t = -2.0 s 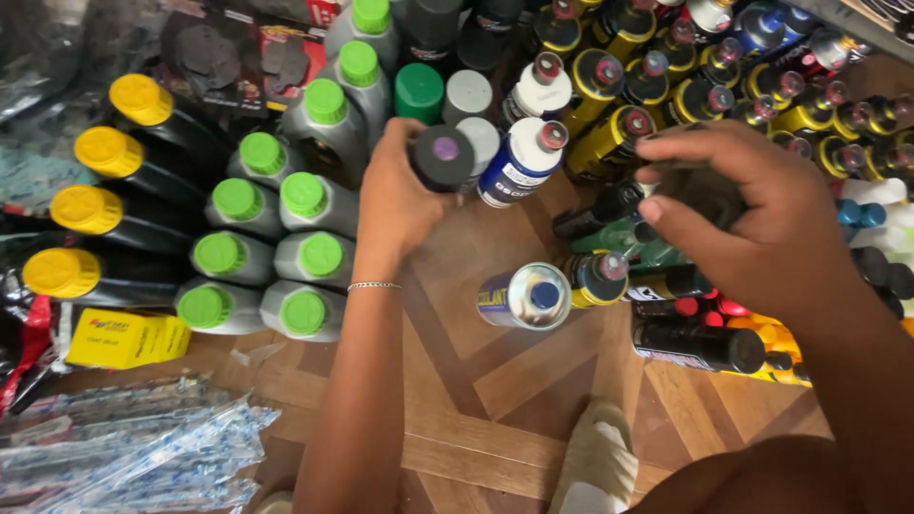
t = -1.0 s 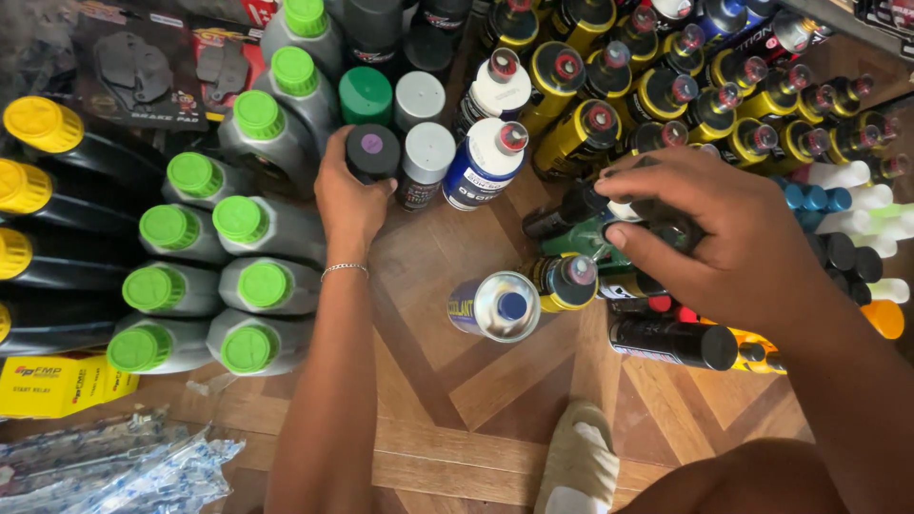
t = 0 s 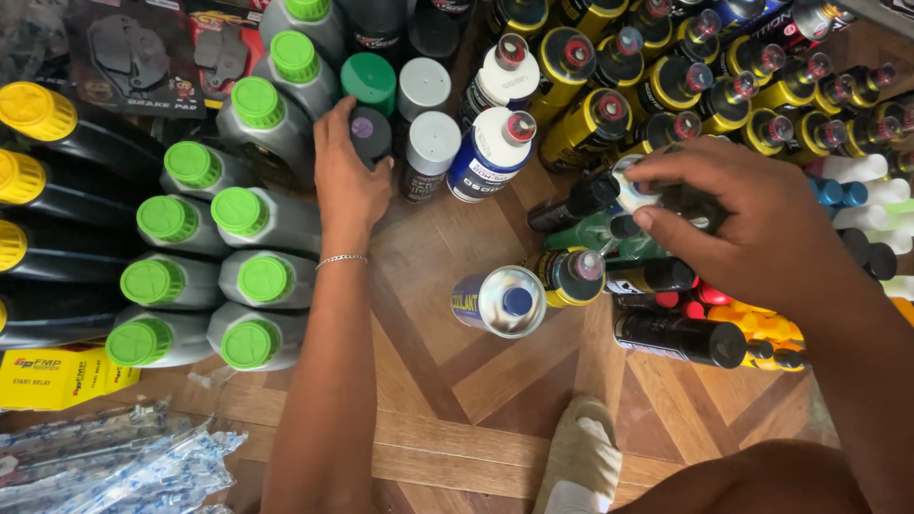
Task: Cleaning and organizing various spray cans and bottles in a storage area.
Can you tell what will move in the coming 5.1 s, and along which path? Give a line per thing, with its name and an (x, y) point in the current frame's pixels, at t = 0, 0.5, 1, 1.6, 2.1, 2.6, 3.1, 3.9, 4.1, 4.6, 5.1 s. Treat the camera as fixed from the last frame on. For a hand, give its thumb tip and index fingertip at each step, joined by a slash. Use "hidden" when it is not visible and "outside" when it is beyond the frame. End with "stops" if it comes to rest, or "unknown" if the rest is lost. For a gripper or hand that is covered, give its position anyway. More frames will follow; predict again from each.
black spray paint can with teal cap: (680, 338) (680, 338) (680, 338) (680, 338) (680, 338) (654, 352) (626, 391) (536, 344) (560, 311) (486, 241) (513, 223)
dark cleaning rag: (688, 207) (694, 209) (690, 216) (731, 206) hidden hidden hidden (560, 250) (592, 233) hidden hidden
left hand: (390, 164)/(352, 97) (390, 166)/(368, 94) (452, 177)/(446, 125) (434, 175)/(424, 119) (433, 168)/(422, 113) (439, 175)/(430, 119) (512, 258)/(529, 268) (408, 334)/(526, 323) (429, 312)/(551, 288) (411, 235)/(470, 232) (487, 251)/(516, 278)
right hand: (641, 224)/(638, 175) (646, 227)/(641, 178) (646, 232)/(640, 183) (677, 226)/(670, 178) (699, 339)/(703, 303) (683, 372)/(678, 338) (710, 370)/(584, 329) (605, 207)/(492, 164) (645, 202)/(535, 149) (560, 300)/(535, 213) (551, 338)/(504, 289)

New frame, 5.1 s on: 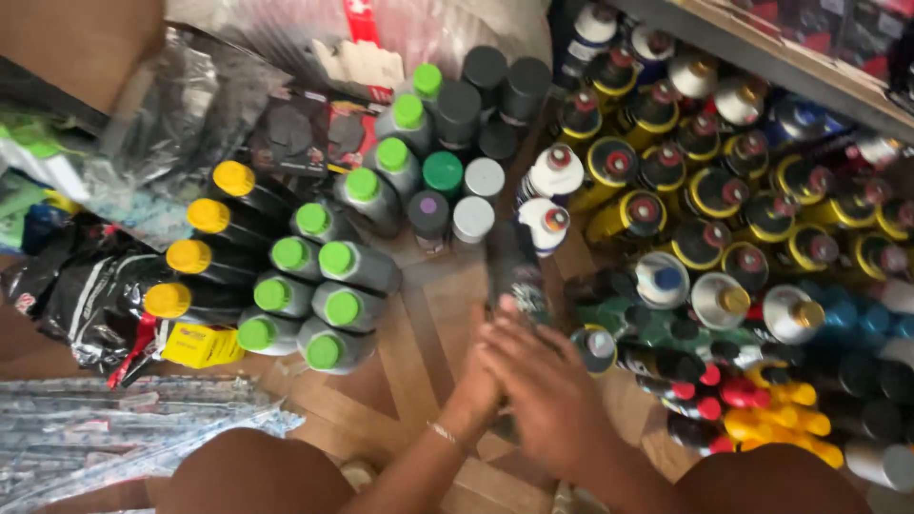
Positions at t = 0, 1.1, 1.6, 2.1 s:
black spray paint can with teal cap: (520, 293) (521, 339) (450, 273) (399, 247)
dark cleaning rag: hidden (536, 326) (593, 311) (624, 306)
left hand: (505, 305)/(528, 329) (527, 378)/(511, 300) (467, 296)/(441, 246) (424, 262)/(386, 233)
right hand: (516, 383)/(487, 343) (523, 376)/(529, 297) (570, 307)/(568, 274) (601, 299)/(600, 270)

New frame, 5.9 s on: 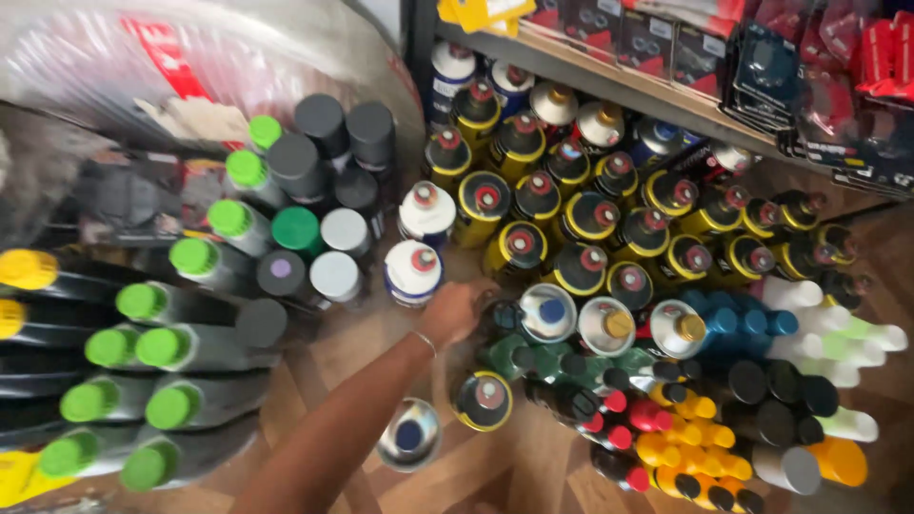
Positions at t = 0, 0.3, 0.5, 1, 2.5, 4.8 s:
left hand: (486, 298)/(496, 285) (385, 202)/(396, 194) (287, 95)/(290, 88) (292, 80)/(303, 72) (302, 183)/(302, 169) (492, 339)/(498, 297)

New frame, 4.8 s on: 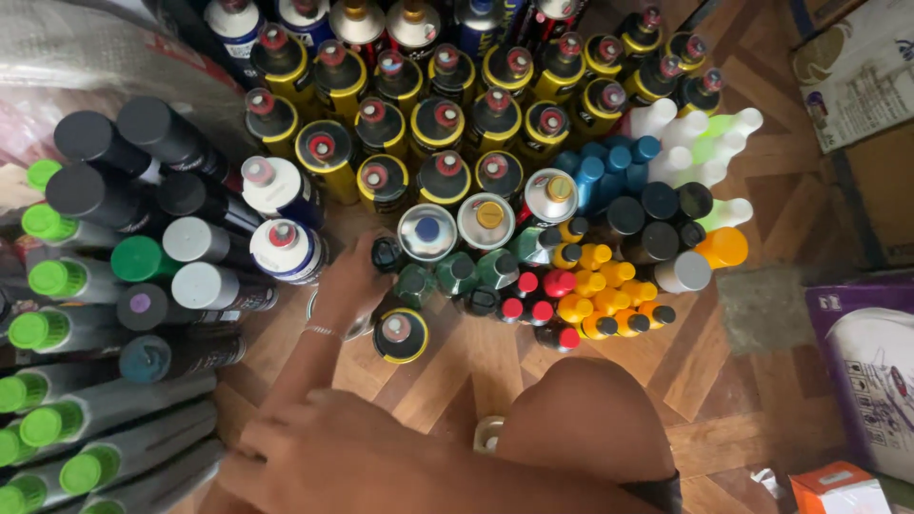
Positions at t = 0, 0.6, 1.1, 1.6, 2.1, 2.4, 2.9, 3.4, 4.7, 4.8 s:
black spray paint can with silver cap: (674, 271) (674, 271) (696, 262) (488, 414) (212, 476) (212, 457) (255, 417) (290, 460) (306, 451) (303, 462)
dark cleaning rag: hidden hidden hidden (702, 291) (320, 310) (318, 311) (315, 313) (312, 315) hidden hidden
left hand: (393, 277)/(382, 234) (250, 427)/(235, 388) (307, 422)/(302, 383) (263, 462)/(296, 407) (197, 475)/(271, 390) (206, 450)/(283, 399) (242, 438)/(296, 397) (292, 481)/(310, 396) (285, 432)/(321, 387) (297, 445)/(315, 388)
right hand: (278, 513)/(260, 491) (650, 237)/(684, 218) (679, 258)/(729, 232) (638, 368)/(598, 235) (304, 274)/(294, 246) (232, 376)/(228, 283) (234, 480)/(190, 417) (294, 335)/(274, 321) (254, 435)/(209, 421) (268, 365)/(232, 341)

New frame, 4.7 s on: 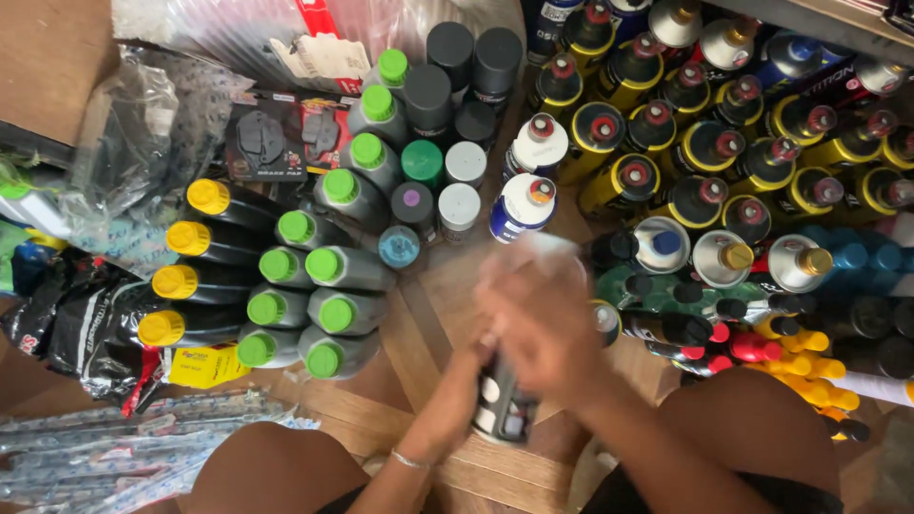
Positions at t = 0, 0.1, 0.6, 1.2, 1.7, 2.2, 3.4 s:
black spray paint can with silver cap: (514, 357) (529, 363) (528, 340) (510, 348) (481, 324) (539, 378) (431, 247)
dark cleaning rag: hidden hidden (568, 260) hidden hidden (572, 271) (647, 220)
left hand: (480, 335)/(505, 315) (500, 350)/(513, 313) (530, 383)/(508, 308) (470, 321)/(528, 346) (442, 317)/(492, 319) (530, 379)/(535, 340) (428, 276)/(432, 226)
right hand: (504, 323)/(484, 294) (543, 274)/(529, 242) (549, 276)/(535, 247) (529, 270)/(514, 233) (467, 372)/(437, 335) (564, 273)/(548, 256) (631, 209)/(631, 192)

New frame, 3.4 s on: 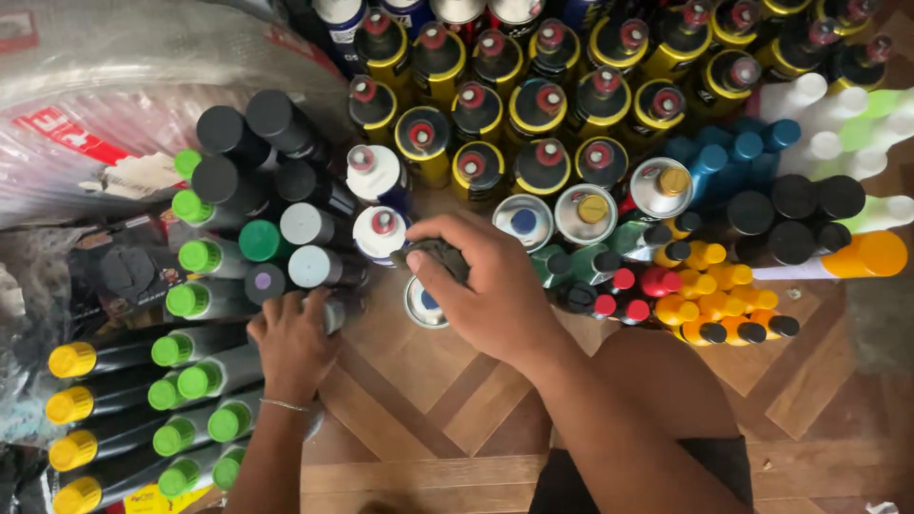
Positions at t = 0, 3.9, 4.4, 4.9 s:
dark cleaning rag: (437, 261) hidden hidden outside
black aerosol can with red straw: hidden (409, 454) outside outside
left hand: (340, 339)/(324, 291) (461, 490)/(366, 464) outside outside

